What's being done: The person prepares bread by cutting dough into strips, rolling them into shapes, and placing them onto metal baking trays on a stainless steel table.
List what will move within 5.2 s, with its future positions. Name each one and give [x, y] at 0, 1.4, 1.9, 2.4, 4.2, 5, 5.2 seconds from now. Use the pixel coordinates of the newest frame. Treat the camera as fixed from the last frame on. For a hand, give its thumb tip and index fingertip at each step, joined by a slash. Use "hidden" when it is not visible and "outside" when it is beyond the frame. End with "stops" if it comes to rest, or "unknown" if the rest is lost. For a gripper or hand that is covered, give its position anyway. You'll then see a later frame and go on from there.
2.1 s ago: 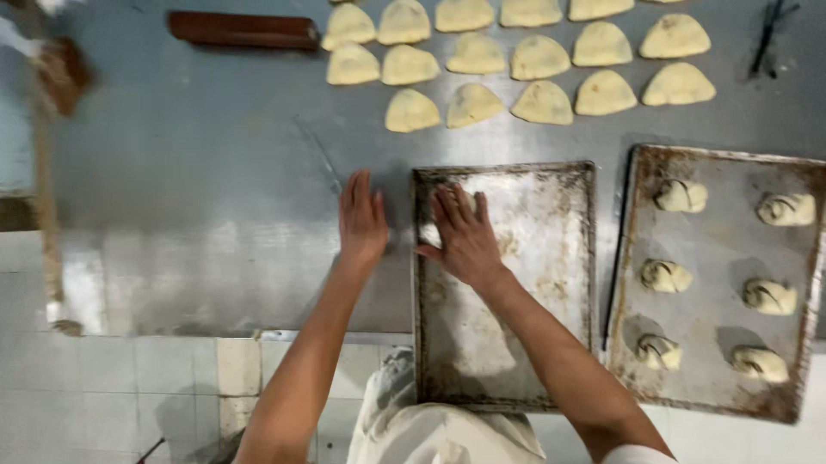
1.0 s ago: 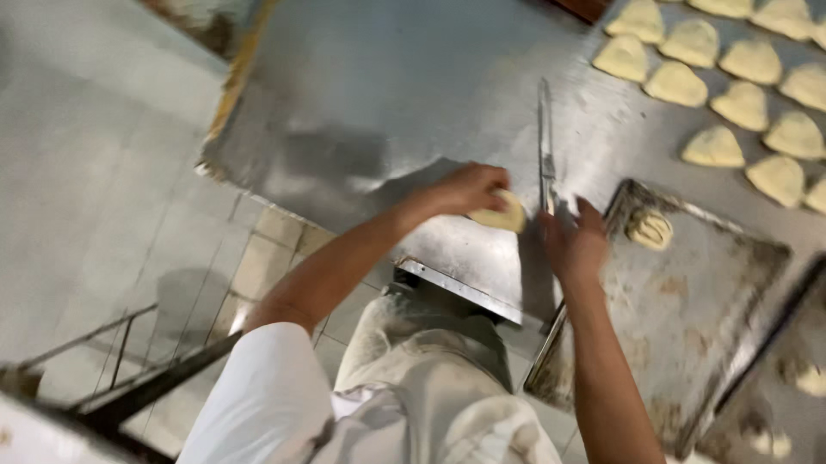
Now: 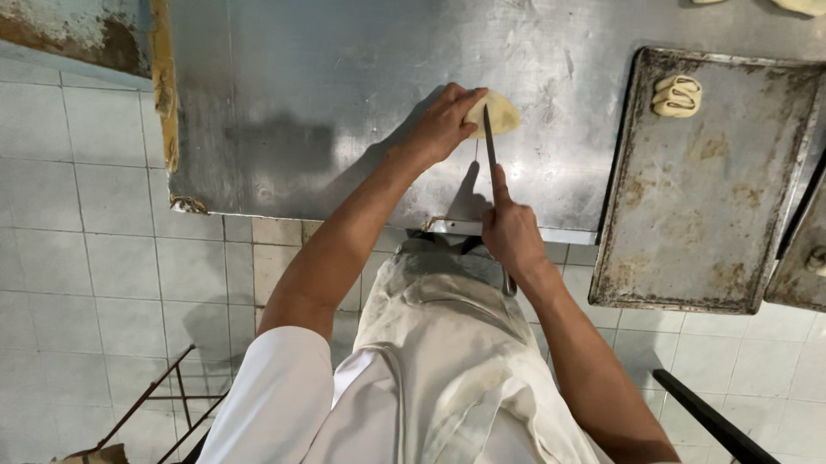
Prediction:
metal knife: [496, 187] [565, 71] [647, 213] stops
filled dough piece: [493, 115] [452, 97] [444, 89] [441, 85] [564, 134] [634, 304] [624, 302]
left hand: [474, 130]/[485, 91] [446, 109]/[420, 95] [412, 100]/[401, 85] [431, 46]/[419, 39] [472, 145]/[471, 135] [616, 322]/[628, 285] [619, 316]/[618, 287]
right hand: [495, 217]/[504, 167] [578, 124]/[570, 78] [473, 97]/[484, 90] [462, 80]/[465, 77] [557, 121]/[567, 104] [635, 326]/[668, 284] [634, 320]/[657, 280]

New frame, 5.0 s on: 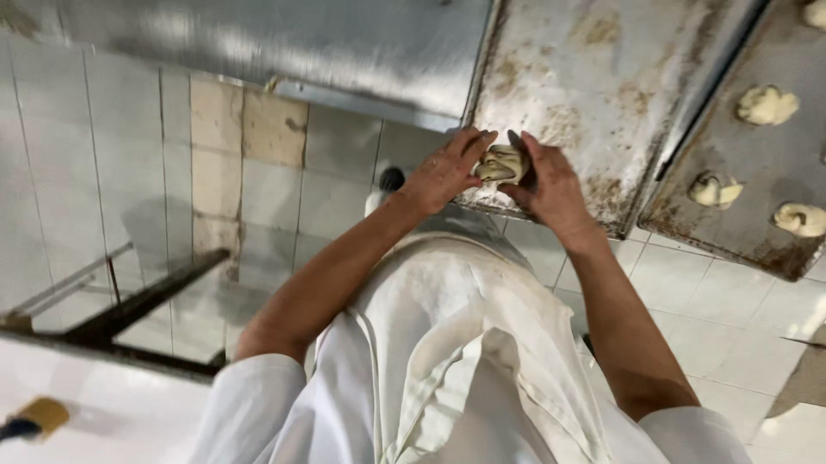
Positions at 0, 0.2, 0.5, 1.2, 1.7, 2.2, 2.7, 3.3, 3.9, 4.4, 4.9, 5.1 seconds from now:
filled dough piece: [501, 164] [502, 169] [497, 175] [490, 148] [484, 150] [489, 160] [484, 161] [483, 157] [494, 105] stops
left hand: [480, 184]/[490, 137] [486, 179]/[490, 149] [489, 166]/[484, 153] [467, 146]/[473, 133] [463, 135]/[458, 125] [475, 176]/[462, 149] [464, 170]/[463, 160] [401, 149]/[391, 129] outside outside outside outside
right hand: [502, 190]/[525, 129] [504, 186]/[521, 130] [500, 186]/[508, 138] [491, 166]/[497, 128] [480, 176]/[489, 133] [492, 182]/[507, 138] [465, 185]/[488, 139] [468, 185]/[488, 124] [513, 125]/[552, 74] [445, 100]/[456, 69] outside outside

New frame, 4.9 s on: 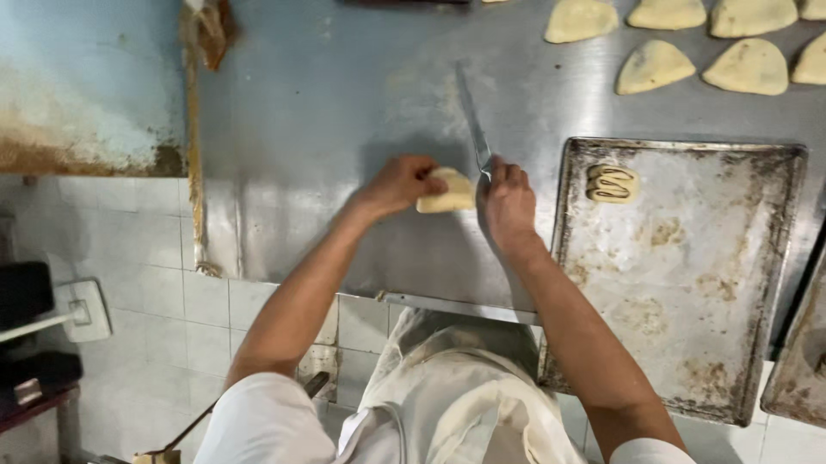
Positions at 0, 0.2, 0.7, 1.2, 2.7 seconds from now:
metal knife: [480, 148] [472, 158] [459, 235] [420, 227] [492, 154]
filled dough piece: [447, 191] [431, 190] [431, 173] [435, 167] [437, 156]
left hand: [442, 185]/[438, 179] [434, 185]/[423, 165] [432, 178]/[425, 192] [436, 174]/[438, 147] [438, 164]/[420, 143]
right hand: [487, 176]/[497, 153] [488, 188]/[498, 169] [480, 264]/[494, 225] [451, 257]/[452, 212] [538, 205]/[528, 164]

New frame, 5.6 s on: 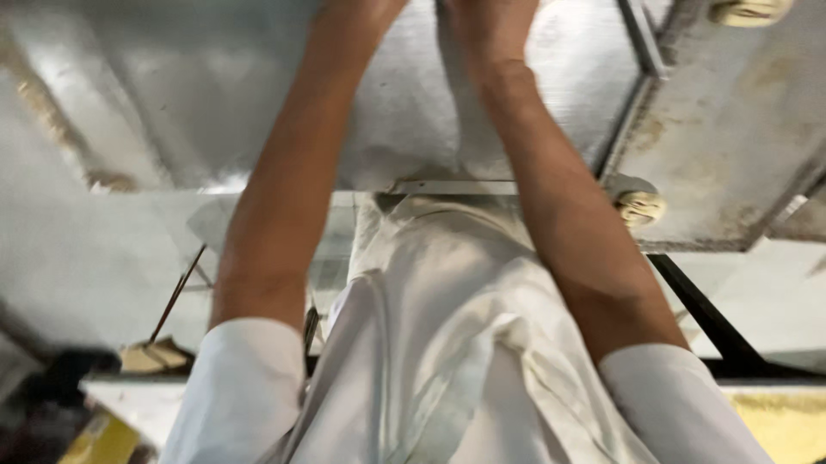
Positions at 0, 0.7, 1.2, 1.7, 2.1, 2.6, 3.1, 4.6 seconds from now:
metal knife: [641, 32] [641, 32] [641, 32] [641, 32] [641, 32] [641, 32] [503, 13] [468, 99]
filled dough piece: hidden [669, 114] [604, 154] [586, 137] [663, 42] stops
filled dough piece: hidden hidden hidden hidden hidden outside outside [423, 19]

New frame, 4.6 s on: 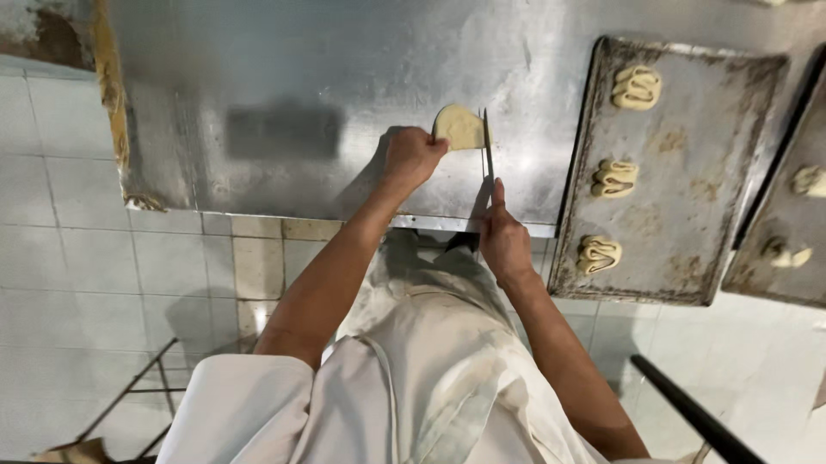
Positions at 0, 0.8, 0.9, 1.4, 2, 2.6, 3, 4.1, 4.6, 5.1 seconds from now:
metal knife: [492, 180] [467, 170] [464, 167] [495, 180] [474, 122] [588, 22] [510, 30] stops
filled dough piece: [460, 128] [479, 111] [478, 113] [482, 105] [471, 88] [471, 96] [463, 93] [444, 53] [458, 56] [457, 58]
left hand: [450, 141]/[435, 154] [457, 120]/[464, 89] [458, 121]/[466, 89] [466, 110]/[466, 77] [461, 105]/[453, 62] [454, 125]/[436, 123] [439, 91]/[434, 59] [439, 53]/[424, 30] [458, 39]/[431, 39] [455, 52]/[436, 40]
right hand: [492, 219]/[508, 178] [479, 218]/[488, 168] [478, 214]/[486, 166] [506, 248]/[501, 195] [510, 186]/[502, 137] [542, 97]/[555, 67] [503, 87]/[514, 75] [464, 34]/[469, 16] [477, 54]/[478, 48] [469, 54]/[489, 44]

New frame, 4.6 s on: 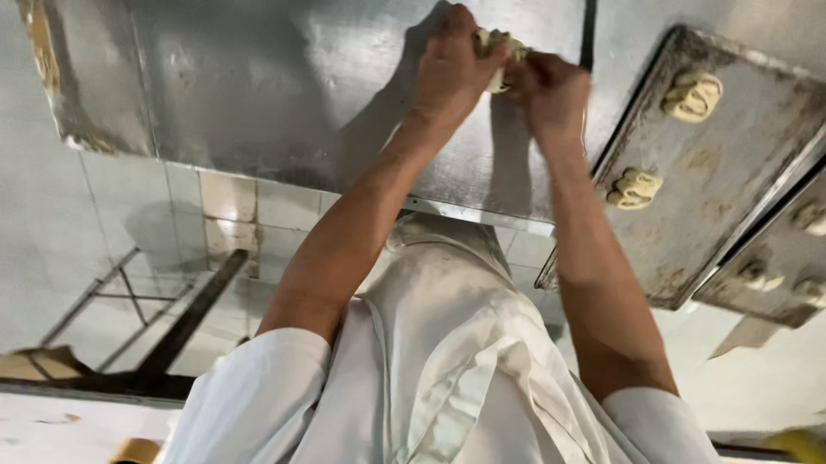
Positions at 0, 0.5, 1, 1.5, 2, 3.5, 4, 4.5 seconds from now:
filled dough piece: [501, 59] [500, 63] [499, 61] [494, 70] [499, 74] [688, 145] [657, 140] [679, 135]
left hand: [506, 40]/[475, 29] [500, 54]/[482, 35] [496, 44]/[489, 38] [476, 40]/[473, 34] [387, 116]/[381, 88] [642, 170]/[690, 149] [648, 114]/[637, 112] [635, 154]/[674, 121]
right hand: [522, 63]/[523, 53] [514, 61]/[537, 53] [513, 62]/[516, 52] [479, 103]/[518, 60] [485, 103]/[558, 73] [689, 170]/[737, 132] [651, 163]/[683, 136] [644, 166]/[700, 122]

